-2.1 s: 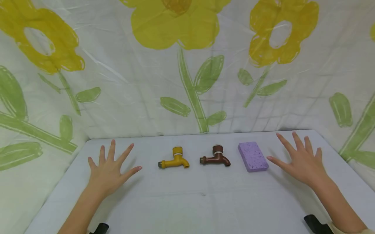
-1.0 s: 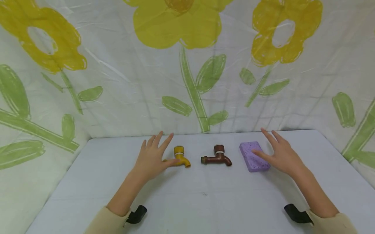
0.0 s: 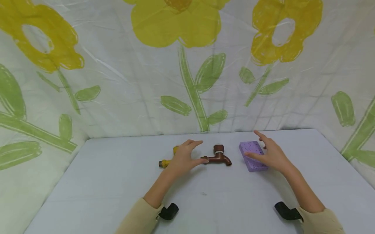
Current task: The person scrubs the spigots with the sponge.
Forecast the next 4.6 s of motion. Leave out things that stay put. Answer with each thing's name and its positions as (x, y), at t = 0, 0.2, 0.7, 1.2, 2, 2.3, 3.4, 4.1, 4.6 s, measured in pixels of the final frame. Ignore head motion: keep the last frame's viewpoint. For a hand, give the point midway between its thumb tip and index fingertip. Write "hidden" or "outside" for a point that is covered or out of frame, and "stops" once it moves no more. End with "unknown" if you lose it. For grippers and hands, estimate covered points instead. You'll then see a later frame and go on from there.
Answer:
brown spigot: (219, 159) (219, 159) (219, 159) (219, 159) (220, 158) (219, 157) (220, 148) (219, 146) (219, 144)
purple sponge: (253, 156) (253, 156) (253, 156) (252, 155) (252, 155) (252, 155) (250, 148) (243, 147) (239, 148)
left hand: (203, 152) (207, 153) (211, 157) (212, 159) (212, 157) (210, 156) (207, 149) stops
right hand: (248, 143) (247, 143) (246, 147) (246, 151) (246, 151) (246, 151) (247, 144) (240, 143) (236, 143)

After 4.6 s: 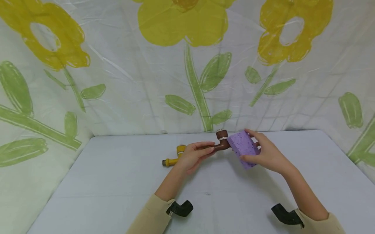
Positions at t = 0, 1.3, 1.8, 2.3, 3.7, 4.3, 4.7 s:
right hand: (240, 144) (235, 142) (235, 143) (239, 140) (234, 141) (235, 141) (232, 144)

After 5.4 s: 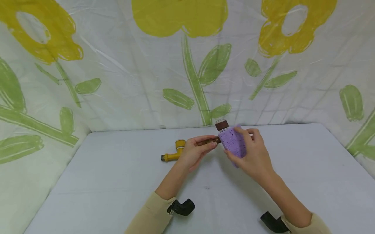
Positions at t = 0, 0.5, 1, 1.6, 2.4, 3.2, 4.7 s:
brown spigot: (219, 138) (222, 126) (215, 136) (214, 139) (216, 138) (213, 142) (213, 142)
purple sponge: (233, 144) (230, 146) (229, 148) (231, 151) (230, 155) (235, 150) (240, 143)
left hand: (212, 141) (211, 139) (207, 132) (209, 134) (208, 133) (209, 134) (206, 131)
right hand: (228, 142) (225, 144) (224, 150) (224, 150) (222, 154) (227, 147) (234, 138)

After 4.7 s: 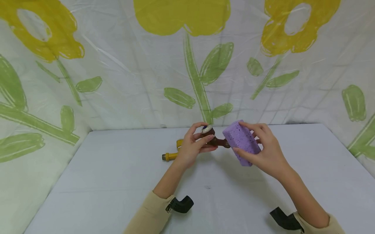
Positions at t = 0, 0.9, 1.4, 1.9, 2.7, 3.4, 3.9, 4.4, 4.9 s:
purple sponge: (241, 142) (248, 139) (249, 139) (248, 140) (246, 138) (238, 141) (237, 142) stops
right hand: (236, 137) (242, 132) (244, 129) (243, 130) (239, 134) (232, 139) (231, 140) (227, 142) (228, 140)

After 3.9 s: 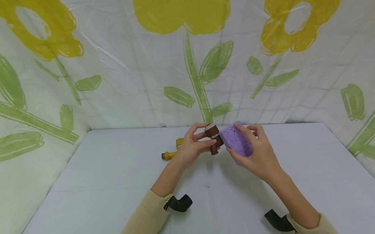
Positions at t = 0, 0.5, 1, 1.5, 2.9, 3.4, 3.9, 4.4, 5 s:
purple sponge: (236, 141) (232, 143) (234, 142) (231, 144) (231, 149) (233, 149) (235, 148) stops
right hand: (231, 139) (226, 141) (228, 139) (225, 142) (224, 144) (225, 144) stops

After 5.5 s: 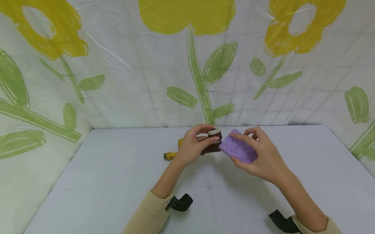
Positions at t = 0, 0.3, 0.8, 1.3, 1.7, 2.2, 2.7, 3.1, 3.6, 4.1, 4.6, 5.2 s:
brown spigot: (214, 146) (215, 147) (217, 144) (218, 142) (220, 140) (219, 140) (220, 140) (220, 140) (217, 135) (217, 133) (219, 134) (220, 134)
purple sponge: (238, 148) (239, 146) (245, 145) (243, 142) (238, 142) (237, 142) (238, 142) (240, 140) (231, 147) (229, 148) stops
left hand: (214, 134) (213, 133) (211, 131) (208, 132) (207, 132) (206, 132) (207, 132) (207, 132) (205, 126) (205, 124) (206, 125) (208, 127)
right hand: (231, 149) (232, 147) (237, 147) (238, 141) (239, 135) (240, 135) (241, 134) (243, 133) (233, 138) (230, 140) stops

